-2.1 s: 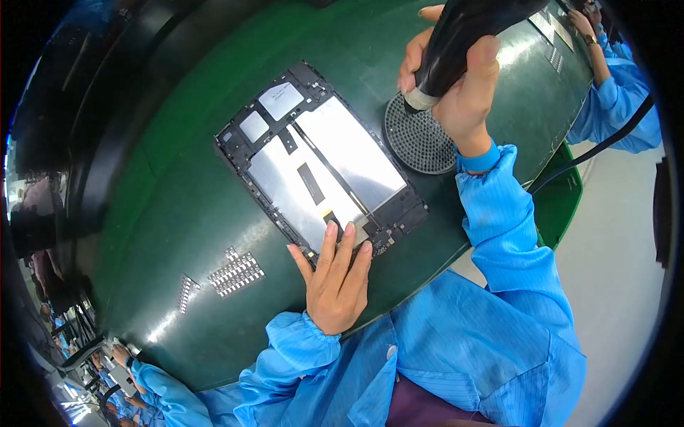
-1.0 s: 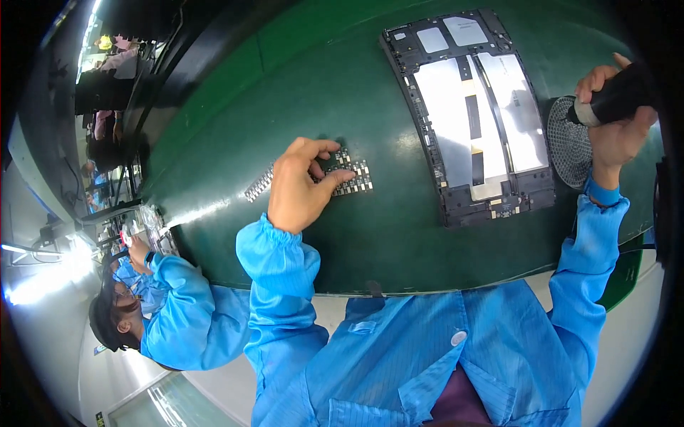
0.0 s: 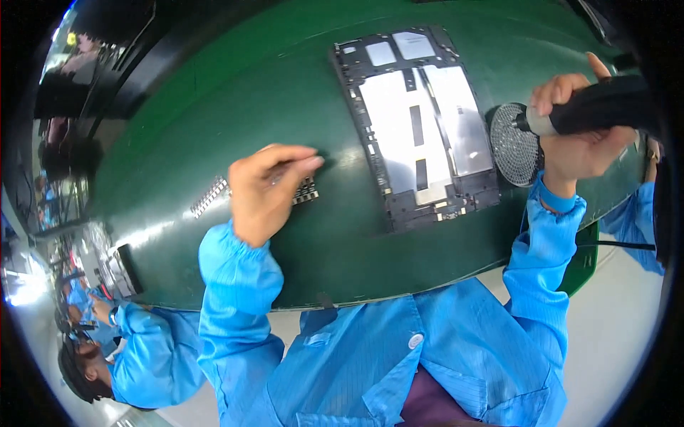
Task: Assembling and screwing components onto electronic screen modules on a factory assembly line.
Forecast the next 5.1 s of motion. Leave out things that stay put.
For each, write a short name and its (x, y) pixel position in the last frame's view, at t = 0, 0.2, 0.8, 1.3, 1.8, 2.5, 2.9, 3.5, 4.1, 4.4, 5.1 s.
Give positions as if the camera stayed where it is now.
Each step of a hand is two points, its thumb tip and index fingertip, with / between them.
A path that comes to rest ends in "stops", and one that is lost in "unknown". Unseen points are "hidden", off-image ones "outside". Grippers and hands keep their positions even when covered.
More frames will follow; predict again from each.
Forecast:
black electric screwdriver: (593, 109) (559, 78) (399, 14) (373, 23) (374, 25) (589, 98) (567, 84) (479, 51) (372, 21) (382, 19) (520, 83)
black and silver screen module: (417, 128) (417, 128) (417, 128) (417, 128) (417, 128) (417, 128) (410, 129) (411, 145) (411, 143) (407, 143) (403, 140)
tiny circuit board: (320, 158) (349, 139) (354, 106) (349, 105) (353, 110) (359, 116) (359, 116) (359, 116) hidden hidden hidden
left hand: (312, 162)/(309, 157) (344, 141)/(341, 135) (358, 109)/(342, 104) (354, 103)/(347, 103) (356, 101)/(348, 104) (348, 101)/(307, 53) (349, 114)/(321, 59) (363, 119)/(335, 71) (355, 112)/(338, 70) (353, 109)/(337, 70) (337, 102)/(334, 86)
right hand: (631, 145)/(583, 55) (616, 123)/(521, 4) (499, 8)/outside (447, 6)/(343, 61) (430, 37)/(329, 15) (615, 136)/(568, 56) (610, 147)/(567, 58) (596, 113)/outside (423, 25)/(327, 36) (456, 38)/(336, 6) (617, 178)/(515, 4)

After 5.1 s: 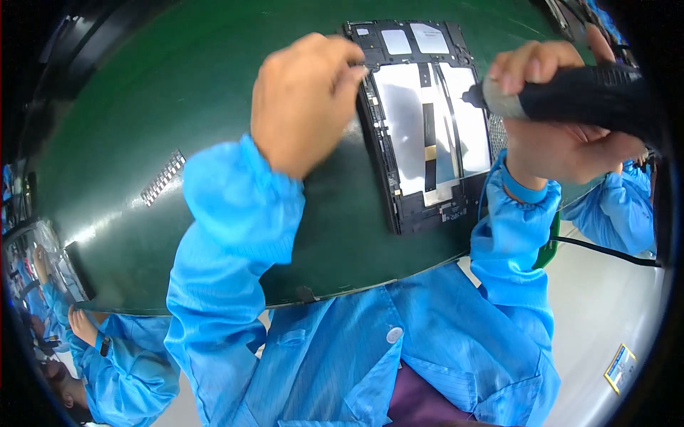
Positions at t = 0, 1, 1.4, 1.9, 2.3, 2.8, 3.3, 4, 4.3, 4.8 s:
black electric screwdriver: (577, 98) (533, 125) (552, 137) (539, 127) (587, 133) (563, 111) (559, 106) (555, 116) (555, 120) (569, 122)
black and silver screen module: (425, 126) outside outside stops
black and silver screen module: outside outside outside outside (407, 79) (410, 118) (459, 113) (443, 81) stops
wide panel of small circuit boards: (285, 166) (285, 166) (285, 166) (285, 166) (285, 166) (285, 166) (285, 166) (285, 166) (304, 144) (319, 145)
tiny circuit board: hidden hidden (262, 142) (262, 142) (262, 142) (262, 142) (262, 142) (262, 142) (295, 121) (313, 129)
left hand: (353, 73)/(356, 54) (363, 1)/outside (206, 30)/outside (126, 14)/outside (280, 173)/(301, 123) (386, 193)/(380, 171) (401, 99)/(396, 62) (302, 160)/(306, 137) (290, 147)/(276, 118) (301, 135)/(297, 132)
right hand: (635, 191)/(598, 42) (537, 163)/(460, 76) (560, 165)/(474, 78) (532, 154)/(482, 95) (589, 173)/(531, 77) (588, 134)/(552, 73) (581, 123)/(543, 74) (586, 127)/(560, 81) (591, 142)/(566, 84) (596, 146)/(569, 87)

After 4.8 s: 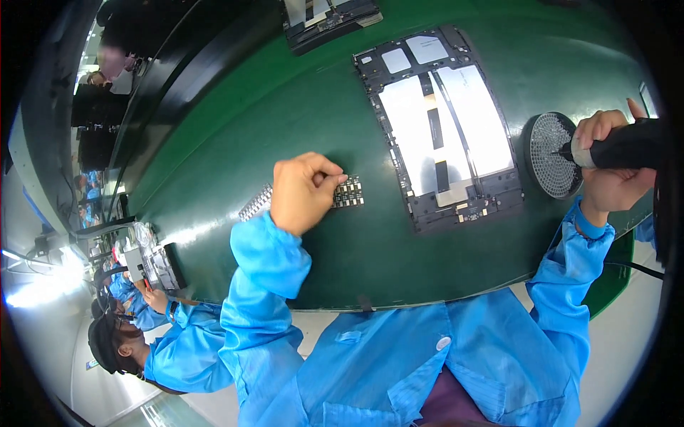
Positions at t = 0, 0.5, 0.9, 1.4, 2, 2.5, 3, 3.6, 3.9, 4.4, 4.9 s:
black electric screwdriver: (625, 146) (635, 132) hidden hidden hidden outside outside (592, 35) hidden hidden hidden
black and silver screen module: (440, 128) (440, 128) (440, 128) (459, 123) (496, 143) (490, 153) (489, 148) (497, 150) (494, 141) (505, 142) (500, 142)
tiny circuit board: (344, 176) (385, 106) (396, 97) (400, 103) hidden hidden hidden hidden (434, 116) stops
left hand: (342, 177)/(339, 175) (385, 109)/(381, 102) (396, 100)/(393, 92) (395, 101)/(375, 67) (441, 115)/(414, 34) (445, 120)/(421, 44) (442, 113)/(418, 41) (450, 122)/(425, 51) (421, 111)/(411, 53) stops

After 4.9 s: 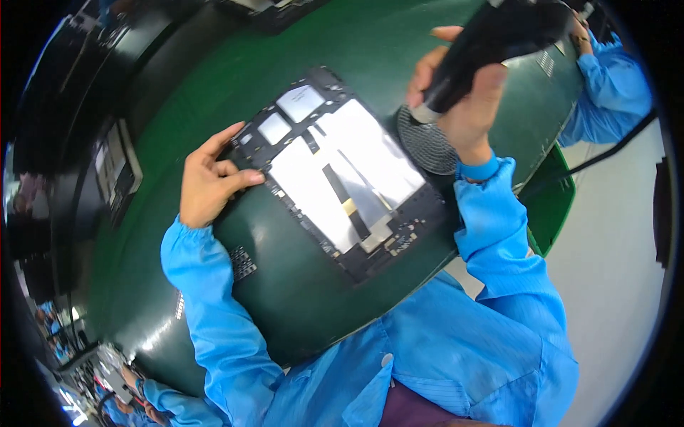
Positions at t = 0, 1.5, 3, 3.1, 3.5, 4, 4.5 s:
black electric screwdriver: (478, 51) (269, 55) (481, 47) (473, 52) (481, 79) (429, 84) (452, 47)
black and silver screen module: (337, 174) (330, 184) (252, 169) (237, 167) (160, 121) (129, 117) (129, 117)
black and silver screen module: (273, 11) (273, 11) (273, 11) (273, 11) (273, 11) (219, 22) (227, 50)
left hand: (257, 176)/(242, 129) (290, 148)/(268, 109) (355, 229)/(340, 199) (343, 227)/(326, 196) (195, 170)/(183, 150) (234, 74)/(232, 47) (243, 96)/(237, 65)
right hand: (512, 75)/(432, 29) (300, 62)/(230, 63) (542, 73)/(444, 9) (537, 74)/(440, 13) (511, 108)/(418, 59) (435, 119)/(386, 79) (396, 82)/(404, 42)

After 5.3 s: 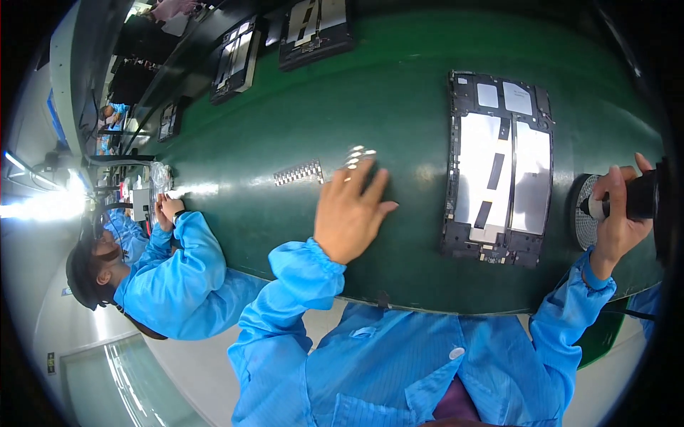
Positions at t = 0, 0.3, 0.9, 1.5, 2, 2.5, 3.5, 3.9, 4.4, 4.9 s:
black electric screwdriver: (636, 197) (636, 194) (631, 194) (641, 165) (606, 130) (596, 130) hidden hidden hidden hidden
wide panel of small circuit boards: (357, 160) (411, 165) (409, 178) (411, 162) hidden hidden hidden (419, 140) stops
tiny circuit board: hidden hidden hidden hidden hidden (437, 65) (460, 56) (438, 33) (450, 142) (453, 136)
left hand: (382, 203)/(380, 177) (399, 210)/(402, 193) (379, 190)/(370, 179) (390, 173)/(384, 172) (442, 67)/(435, 71) (444, 62)/(437, 67) (469, 55)/(458, 55) (447, 39)/(436, 30) (445, 139)/(445, 132) (445, 137)/(444, 128)
right hand: (614, 169)/(628, 151) (611, 164)/(627, 147) (610, 173)/(608, 174) (583, 151)/(615, 117) (579, 161)/(607, 118) (570, 149)/(599, 127) (625, 125)/(644, 121) (617, 121)/(635, 116) unknown

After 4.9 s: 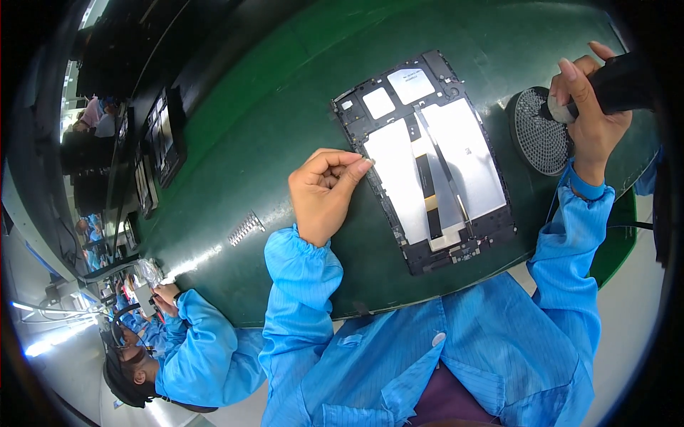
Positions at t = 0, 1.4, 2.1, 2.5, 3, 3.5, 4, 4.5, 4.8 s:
black electric screwdriver: hidden (499, 65) (472, 57) (476, 109) (607, 74) (624, 91) (616, 68) (612, 113) (612, 68)
black and silver screen module: (424, 163) (463, 171) (466, 166) (466, 165) (458, 169) (462, 162) stops
left hand: (363, 165)/(358, 157) (417, 143)/(397, 73) (420, 145)/(398, 77) (420, 140)/(399, 73) (404, 153)/(385, 86) (443, 256)/outside unknown

